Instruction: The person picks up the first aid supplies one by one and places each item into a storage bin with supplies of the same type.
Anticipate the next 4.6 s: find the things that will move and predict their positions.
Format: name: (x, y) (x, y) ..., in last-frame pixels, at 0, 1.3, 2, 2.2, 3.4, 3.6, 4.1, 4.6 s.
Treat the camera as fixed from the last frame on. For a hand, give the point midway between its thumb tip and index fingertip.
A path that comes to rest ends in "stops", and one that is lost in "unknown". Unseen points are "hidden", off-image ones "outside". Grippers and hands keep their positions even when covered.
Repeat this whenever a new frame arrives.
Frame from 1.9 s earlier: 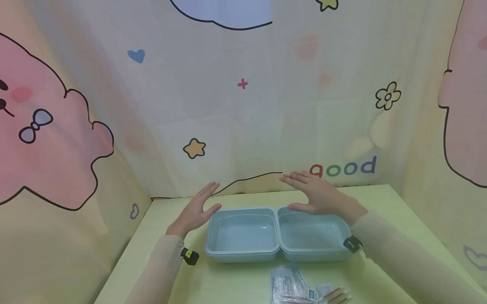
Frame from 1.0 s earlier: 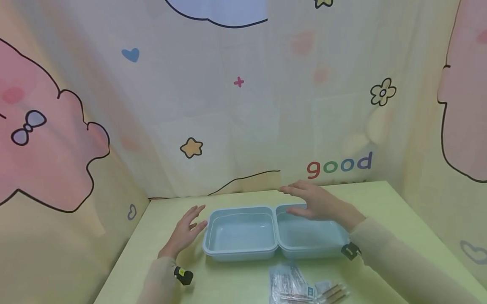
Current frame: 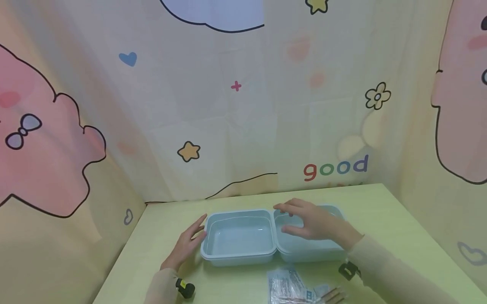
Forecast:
right hand: (279, 215) (285, 224) (286, 235) (287, 238) (289, 248) (289, 248) (290, 253) (291, 262)

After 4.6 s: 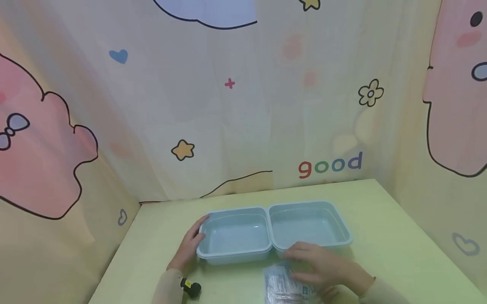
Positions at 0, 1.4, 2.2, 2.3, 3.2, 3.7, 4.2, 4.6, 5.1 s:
clear packet of brown cotton swabs: (288, 297) hidden hidden hidden (284, 292) (284, 288) (283, 286) (281, 283) (280, 278)
right hand: (286, 259) (283, 282) (291, 300) (292, 300) (290, 290) (289, 285) (288, 280) (286, 276) (285, 271)

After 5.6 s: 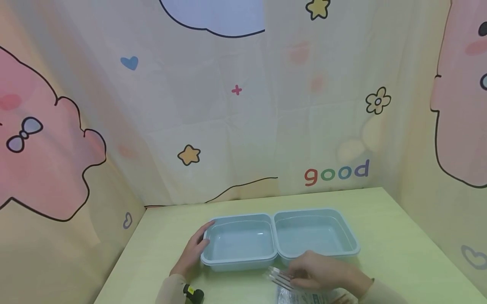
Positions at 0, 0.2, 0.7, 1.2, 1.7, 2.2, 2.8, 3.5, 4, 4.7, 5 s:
clear packet of brown cotton swabs: (283, 279) (282, 279) (279, 277) (279, 275) (278, 270) (275, 262) (267, 253) (261, 239) (258, 234) (259, 230) (249, 252)
right hand: (290, 274) (289, 274) (287, 272) (287, 271) (286, 268) (283, 261) (275, 252) (267, 240) (264, 237) (263, 234) (262, 233)

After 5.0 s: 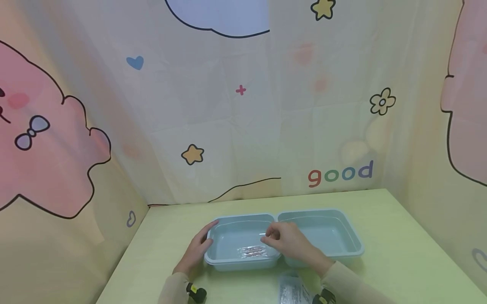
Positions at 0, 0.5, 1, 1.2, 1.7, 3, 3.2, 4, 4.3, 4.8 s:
right hand: (264, 233) (265, 235) (266, 234) (267, 233) (270, 233) (291, 229) (294, 229) (301, 228) (302, 227) (313, 231)

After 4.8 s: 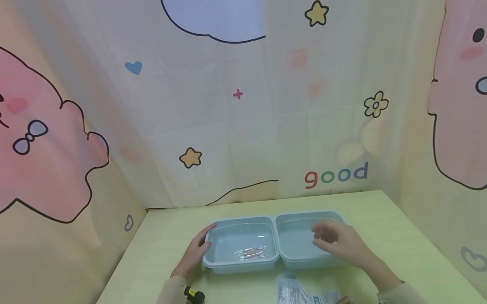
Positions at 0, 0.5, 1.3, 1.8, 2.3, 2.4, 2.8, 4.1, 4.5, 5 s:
right hand: (310, 231) (317, 235) (325, 242) (331, 249) (335, 253) (335, 253) (336, 255) (336, 260) (336, 262) (336, 266)

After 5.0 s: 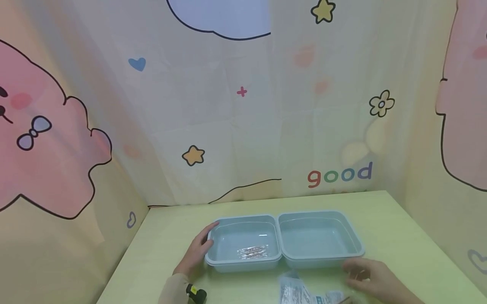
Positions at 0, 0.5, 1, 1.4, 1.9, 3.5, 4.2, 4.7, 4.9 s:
right hand: (340, 267) (338, 270) (338, 272) (338, 275) (336, 283) (343, 291) stops

